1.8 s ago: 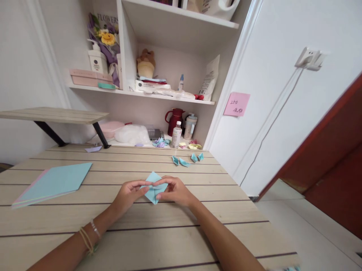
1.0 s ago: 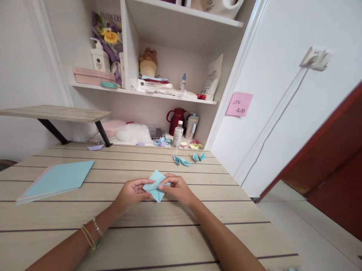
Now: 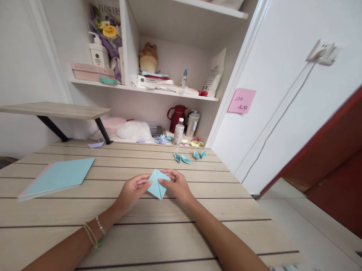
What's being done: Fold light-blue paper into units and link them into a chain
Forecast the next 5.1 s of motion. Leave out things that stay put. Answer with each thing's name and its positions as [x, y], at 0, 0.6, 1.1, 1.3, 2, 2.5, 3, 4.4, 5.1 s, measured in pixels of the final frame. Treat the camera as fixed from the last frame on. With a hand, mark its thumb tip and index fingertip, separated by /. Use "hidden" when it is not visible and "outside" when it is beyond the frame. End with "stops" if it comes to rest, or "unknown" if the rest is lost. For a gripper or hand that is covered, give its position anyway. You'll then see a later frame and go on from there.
light-blue folded origami paper: [158, 184] [155, 187] [158, 184] [158, 184] [152, 182] [147, 191] [151, 192] [156, 183] [156, 186]
left hand: [153, 183]/[154, 176] [155, 187]/[155, 181] [153, 184]/[155, 178] [153, 184]/[154, 179] [152, 181]/[154, 184] [153, 183]/[155, 181] [153, 185]/[156, 179] [151, 181]/[151, 181] [153, 183]/[153, 185]
right hand: [161, 182]/[161, 174] [158, 185]/[158, 178] [166, 175]/[160, 173] [166, 175]/[161, 173] [151, 208]/[145, 198] [157, 196]/[154, 196] [157, 202]/[156, 193] [164, 179]/[164, 181] [162, 179]/[162, 177]

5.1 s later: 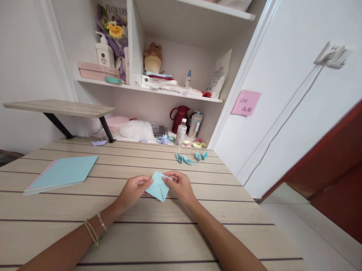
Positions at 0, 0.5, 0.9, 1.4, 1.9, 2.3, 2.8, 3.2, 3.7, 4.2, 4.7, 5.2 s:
light-blue folded origami paper: [158, 186] [159, 187] [157, 189] [157, 185] [156, 189] [155, 193] [153, 193] [158, 195] [160, 190] [159, 174] [158, 183] [157, 180]
left hand: [155, 182]/[155, 185] [156, 186]/[156, 186] [156, 188]/[156, 184] [153, 183]/[154, 175] [157, 191]/[157, 183] [159, 191]/[157, 189] [158, 189]/[154, 188] [157, 187]/[158, 190] [157, 187]/[157, 190] [151, 179]/[152, 178] [151, 183]/[155, 178] [150, 181]/[151, 171]
right hand: [165, 179]/[164, 177] [161, 184]/[163, 178] [161, 183]/[161, 179] [167, 182]/[163, 168] [165, 181]/[165, 181] [161, 184]/[164, 183] [162, 182]/[161, 185] [163, 183]/[163, 187] [162, 184]/[165, 189] [163, 180]/[162, 182] [164, 188]/[160, 177] [164, 187]/[158, 182]

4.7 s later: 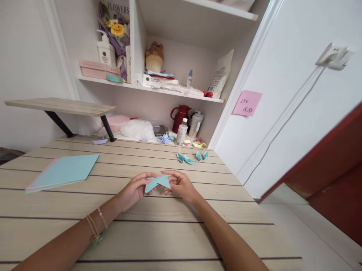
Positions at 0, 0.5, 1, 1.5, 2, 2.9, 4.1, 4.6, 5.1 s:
light-blue folded origami paper: [159, 181] [158, 179] [158, 185] [156, 189] [157, 184] [162, 187] [161, 179] [163, 183] [165, 184]
left hand: [152, 181]/[157, 177] [151, 180]/[152, 170] [156, 188]/[155, 179] [156, 185]/[155, 182] [154, 179]/[152, 179] [159, 186]/[159, 183] [156, 183]/[155, 180] [157, 184]/[157, 180] [158, 186]/[161, 180]
right hand: [166, 187]/[161, 176] [165, 186]/[159, 181] [164, 183]/[165, 180] [161, 186]/[164, 182] [161, 187]/[162, 175] [167, 176]/[166, 179] [166, 177]/[161, 177] [166, 184]/[161, 179] [170, 181]/[166, 179]

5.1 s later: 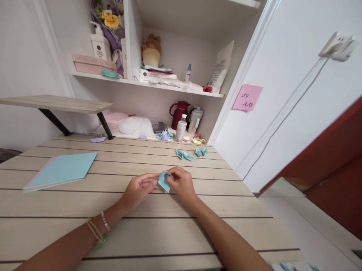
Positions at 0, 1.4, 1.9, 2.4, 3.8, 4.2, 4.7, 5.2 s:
light-blue folded origami paper: [164, 181] [153, 186] [158, 174] [159, 177] [158, 181] stops
left hand: [157, 183]/[160, 177] [153, 178]/[153, 179] [152, 176]/[149, 169] [154, 178]/[154, 176] [155, 179]/[157, 177] [157, 183]/[156, 184] [157, 179]/[157, 185] [156, 179]/[154, 179]
right hand: [169, 178]/[165, 176] [159, 196]/[155, 180] [165, 180]/[165, 173] [166, 179]/[165, 176] [164, 176]/[161, 176] [161, 179]/[160, 180] [158, 183]/[159, 173] [159, 184]/[161, 174]

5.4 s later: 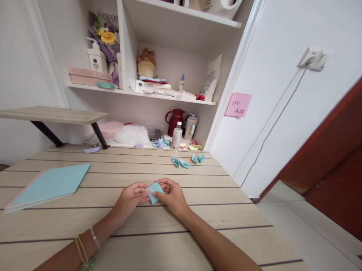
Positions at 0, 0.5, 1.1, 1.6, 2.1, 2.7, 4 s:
light-blue folded origami paper: [154, 192] [154, 196] [149, 194] [152, 187] [152, 182] [153, 184] [151, 194]
left hand: [151, 192]/[149, 189] [152, 195]/[152, 190] [148, 187]/[147, 192] [149, 188]/[148, 191] [147, 188]/[146, 189] [148, 189]/[149, 180] [151, 193]/[150, 197]
right hand: [153, 196]/[156, 184] [153, 199]/[156, 183] [146, 207]/[149, 195] [159, 185]/[154, 193] [160, 190]/[157, 184] [160, 186]/[158, 181] [153, 194]/[153, 196]

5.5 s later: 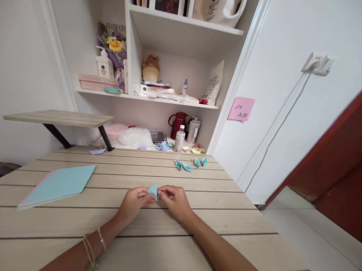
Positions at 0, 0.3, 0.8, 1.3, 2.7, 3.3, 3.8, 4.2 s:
light-blue folded origami paper: [153, 191] [157, 192] [156, 197] [153, 198] [153, 199] [155, 197] stops
left hand: [156, 196]/[156, 195] [154, 192]/[159, 190] [157, 196]/[162, 197] [157, 200]/[155, 201] [153, 193]/[153, 201] [154, 199]/[159, 192] [151, 200]/[157, 192] [152, 201]/[157, 197]

